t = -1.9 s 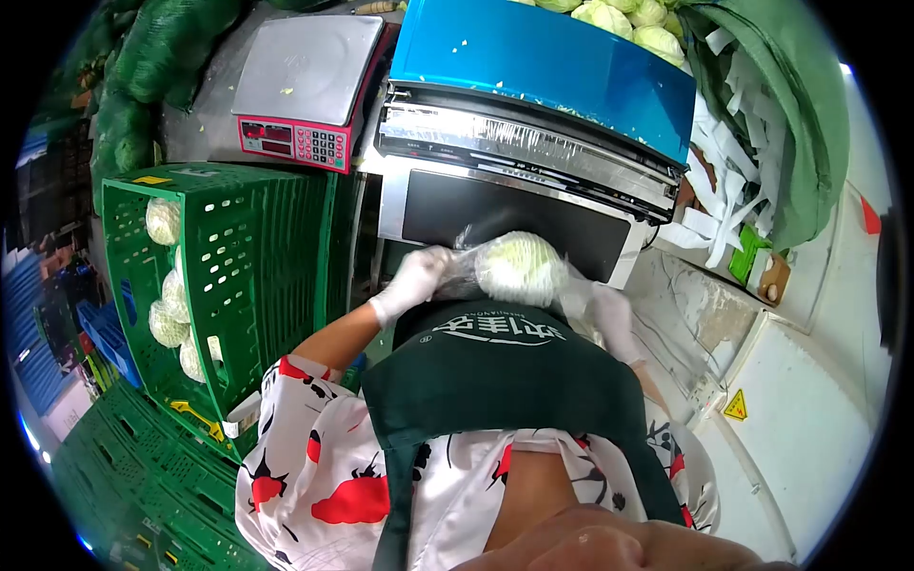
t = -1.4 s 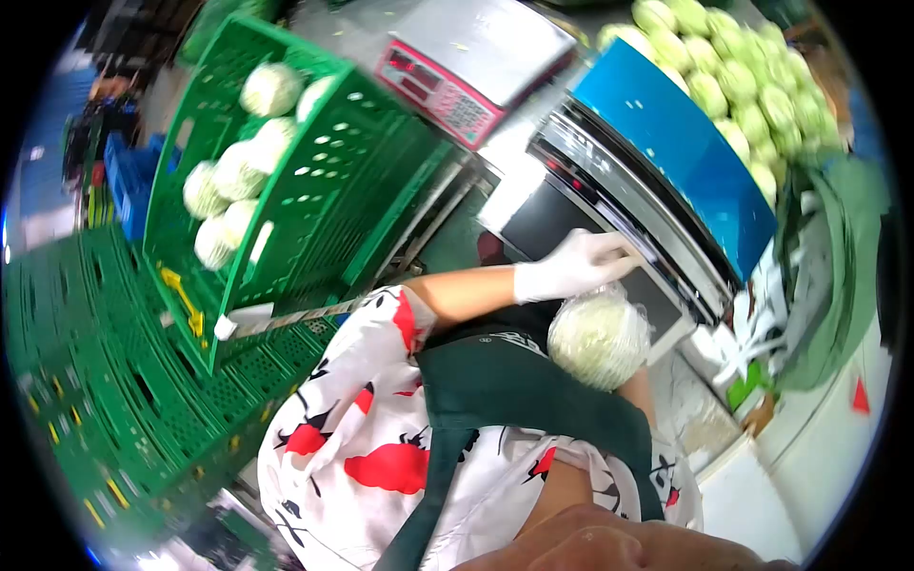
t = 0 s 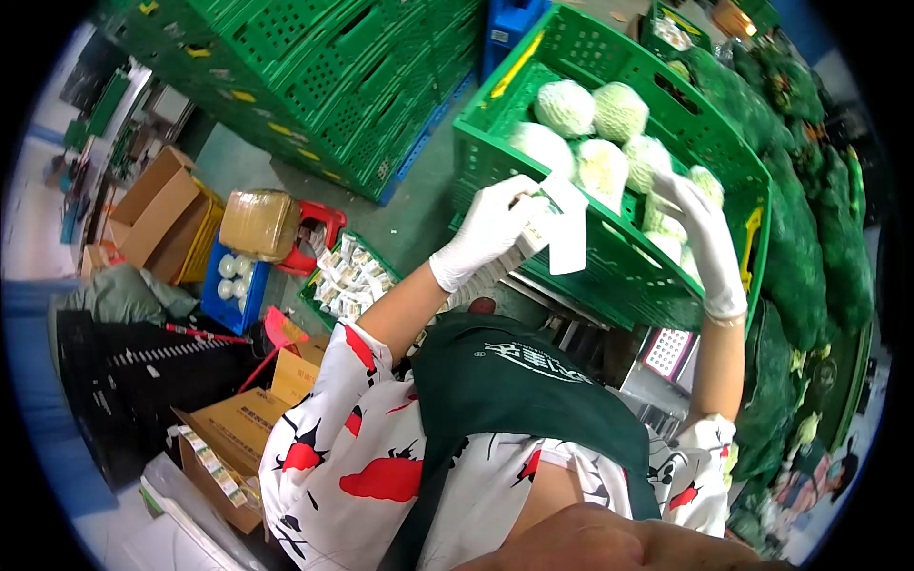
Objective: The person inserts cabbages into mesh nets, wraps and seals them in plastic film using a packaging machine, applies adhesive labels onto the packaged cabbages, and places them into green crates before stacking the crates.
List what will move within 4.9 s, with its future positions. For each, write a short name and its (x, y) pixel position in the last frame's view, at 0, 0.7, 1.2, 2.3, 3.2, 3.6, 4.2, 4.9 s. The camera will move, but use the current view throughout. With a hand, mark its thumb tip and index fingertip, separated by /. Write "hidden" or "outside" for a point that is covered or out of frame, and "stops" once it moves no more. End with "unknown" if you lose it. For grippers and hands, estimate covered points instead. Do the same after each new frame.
strip of adhesive labels: (557, 221) (366, 188) (508, 150) (504, 165) (502, 212) (507, 190) (500, 211) (521, 193)
left hand: (543, 203)/(542, 202) (328, 179)/(344, 174) (409, 139)/(464, 133) (512, 186)/(520, 167) (491, 207)/(489, 199) (490, 167)/(494, 176) (509, 215)/(506, 181) (510, 179)/(503, 187)
right hand: (682, 188)/(661, 176) (793, 216)/(774, 205) (719, 186)/(694, 185) (541, 174)/(536, 156) (529, 147)/(527, 107) (536, 108)/(528, 78) (560, 86)/(579, 43) (535, 177)/(530, 167)

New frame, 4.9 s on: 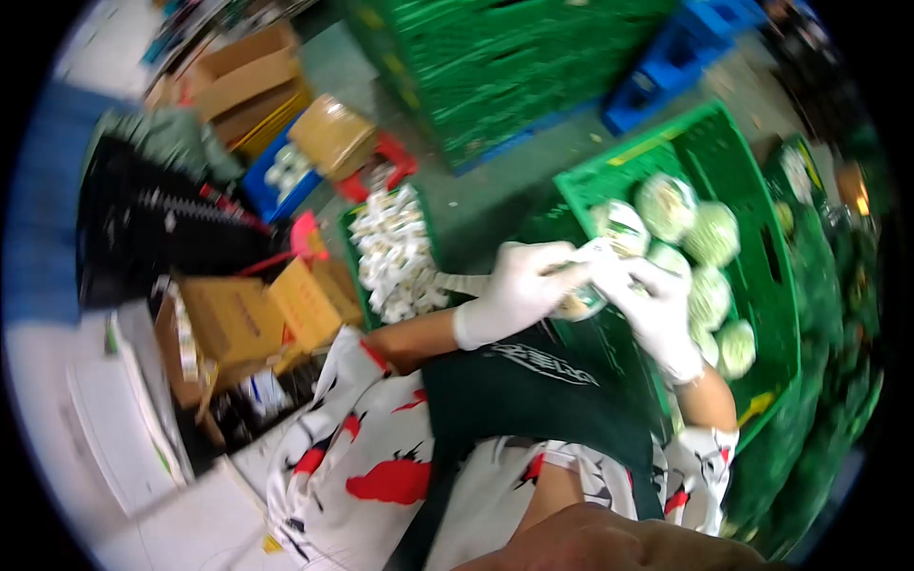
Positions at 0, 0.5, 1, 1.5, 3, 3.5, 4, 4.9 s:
strip of adhesive labels: (584, 278) (587, 278) (600, 294) (649, 295) (638, 337) (648, 341) (634, 367) (646, 380)
left hand: (582, 271)/(572, 271) (588, 292)/(602, 257) (593, 270)/(609, 258) (629, 318)/(624, 305) (644, 341)/(660, 307) (652, 327)/(647, 327) (636, 357)/(667, 320) (637, 379)/(658, 370)
right hand: (604, 283)/(606, 267) (728, 206)/(767, 195) (696, 216)/(692, 191) (718, 267)/(713, 264) (700, 284)/(730, 265) (671, 335)/(668, 328) (686, 380)/(711, 354) (689, 427)/(711, 428)

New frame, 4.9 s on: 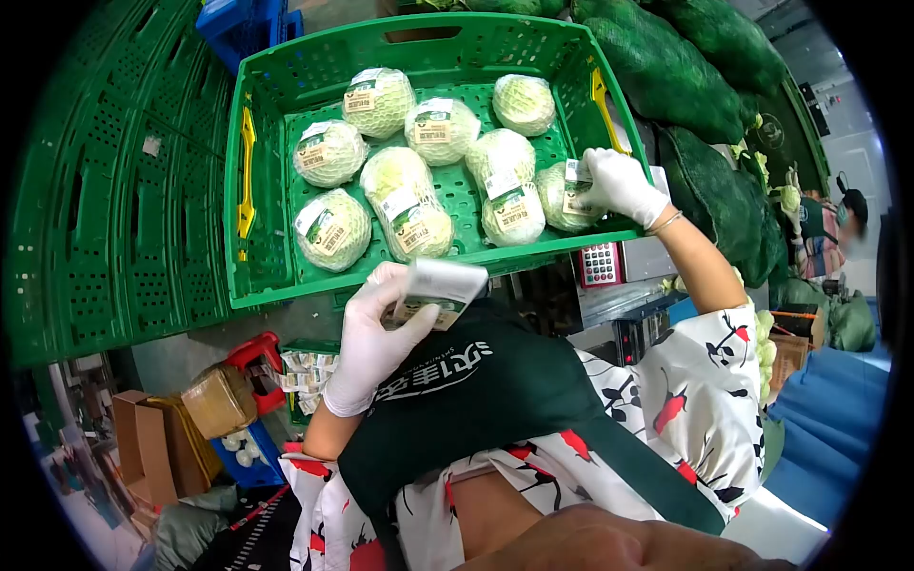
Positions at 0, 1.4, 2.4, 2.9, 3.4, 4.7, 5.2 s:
netted cabbage wrapped in film: (567, 197) (567, 197) (574, 197) (436, 263) (419, 277) (420, 289) (430, 286)
strip of adhesive labels: (440, 294) (178, 302) (199, 228) (171, 429) (183, 437) (193, 403) (190, 397)
green plastic crate: (436, 164) (436, 164) (404, 167) (314, 292) (303, 306) (319, 312) (320, 306)
green collapsible crate: hidden hidden hidden (504, 145) (460, 165) (544, 149) (557, 143)
left hand: (433, 305)/(434, 274) (173, 321)/(187, 302) (189, 231)/(198, 236) (167, 428)/(175, 429) (178, 436)/(186, 438) (188, 408)/(192, 405) (185, 402)/(191, 403)
right hand: (577, 200)/(592, 171) (499, 92)/(510, 50) (617, 78)/(614, 101) (408, 145)/(407, 169) (552, 134)/(566, 150) (596, 128)/(586, 146) (602, 131)/(597, 143)

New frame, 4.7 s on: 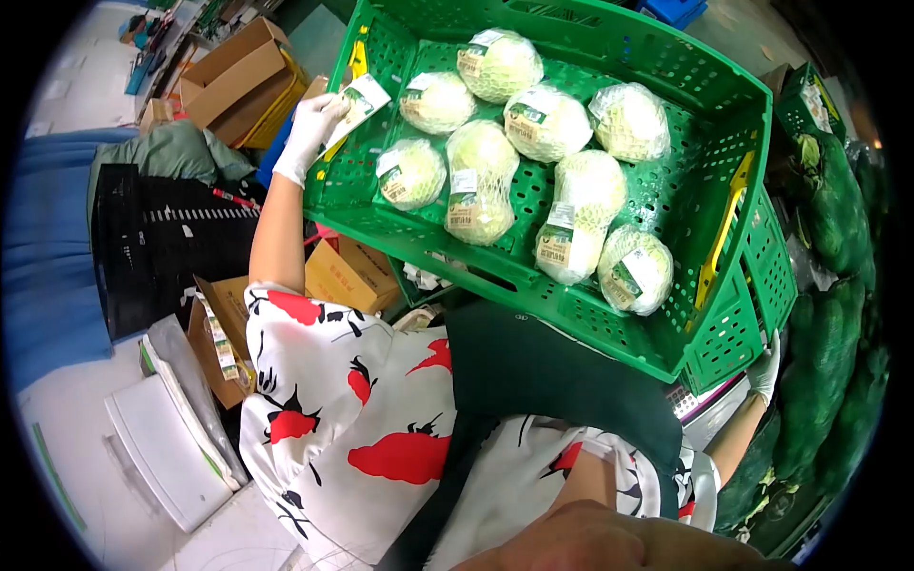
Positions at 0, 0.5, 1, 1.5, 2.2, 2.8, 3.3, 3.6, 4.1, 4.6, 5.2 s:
netted cabbage wrapped in film: (634, 270) (638, 276) (646, 264) (611, 303) (583, 307) (553, 312) hidden hidden hidden hidden hidden
strip of adhesive labels: (356, 107) (358, 101) (358, 101) (379, 79) (349, 85) (323, 90) (328, 72) (328, 88) (337, 104) (429, 47) (534, 29)
green plastic crate: (536, 178) (545, 178) (554, 172) (545, 202) (517, 199) (486, 197) (460, 268) stops
green collapsible crate: (743, 293) (750, 300) (763, 340) (751, 498) (755, 453) (743, 330) (539, 227) (531, 241) (556, 262) (623, 281) (615, 248)
left hand: (348, 105)/(352, 108) (349, 98)/(352, 104) (349, 96)/(349, 104) (369, 78)/(374, 80) unknown
right hand: (776, 329)/(761, 328) (775, 335)/(763, 334) (791, 398)/(784, 398) unknown

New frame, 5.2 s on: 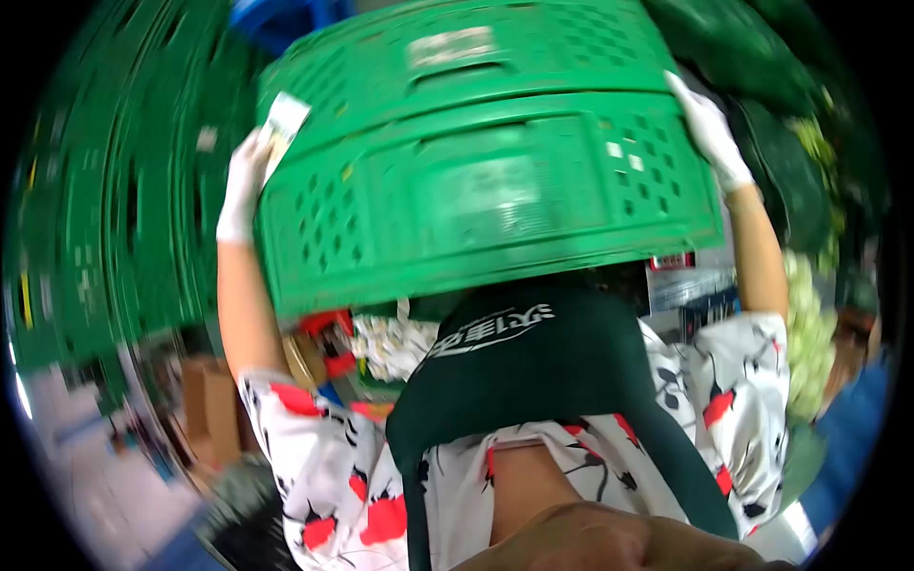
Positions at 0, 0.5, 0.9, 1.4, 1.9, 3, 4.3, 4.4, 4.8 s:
strip of adhesive labels: (281, 128) (283, 301) (398, 243) (416, 241) (388, 250) (461, 279) (431, 308) stops
green collapsible crate: (478, 157) (432, 146) (399, 167) (402, 158) (454, 120) (325, 219) (455, 139) (461, 122) (508, 120)
left hand: (262, 140)/(274, 133) (201, 312)/(216, 297) (306, 288)/(280, 243) (334, 273)/(274, 235) (297, 280)/(276, 253) (360, 326)/(354, 307) (293, 287)/(293, 282) (234, 276)/(226, 267) (451, 174)/(450, 111)
right hand: (673, 79)/(671, 89) (523, 55)/(516, 21) (502, 38)/(503, 16) (513, 60)/(512, 45) (498, 47)/(527, 45) (360, 333)/(336, 312) (514, 94)/(515, 69) (502, 90)/(511, 65) outside

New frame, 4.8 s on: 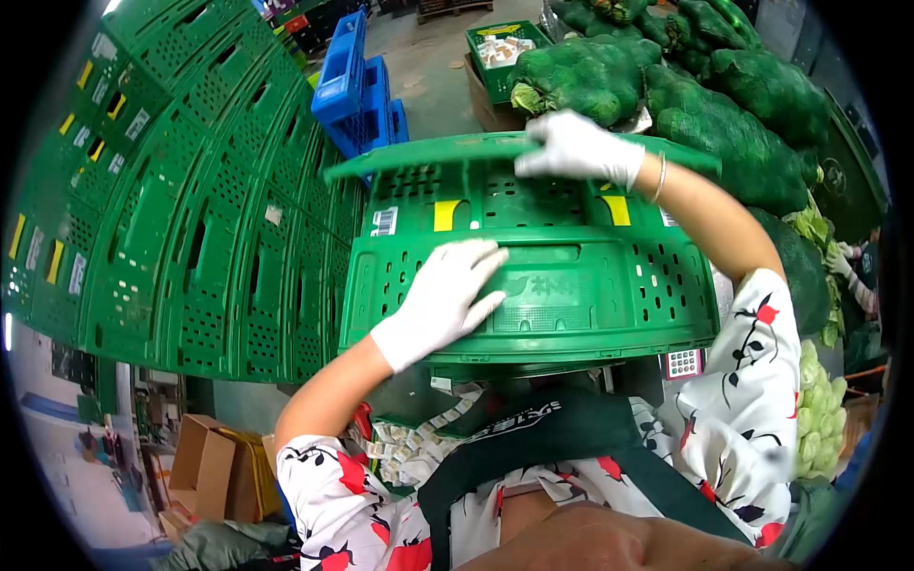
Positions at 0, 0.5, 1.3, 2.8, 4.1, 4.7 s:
green collapsible crate: (528, 257) (537, 212) (533, 221) (696, 166) stops
pale green cabbage: hidden hidden hidden (795, 326) (775, 360) (780, 373)
pale green cabbage: hidden hidden hidden (817, 410) (810, 381) (772, 410)
white foam mesh sleeve: hidden hidden hidden (753, 506) (804, 422) (763, 462)
left hand: (496, 294)/(498, 254) (493, 297)/(462, 301) (327, 193)/(316, 202) (800, 353)/(809, 333) (774, 373)/(780, 340) (773, 384)/(781, 345)
right hand: (519, 169)/(536, 147) (558, 127)/(556, 111) (721, 186)/(750, 189) (762, 508)/(768, 504) (819, 374)/(827, 384) (789, 400)/(794, 416)

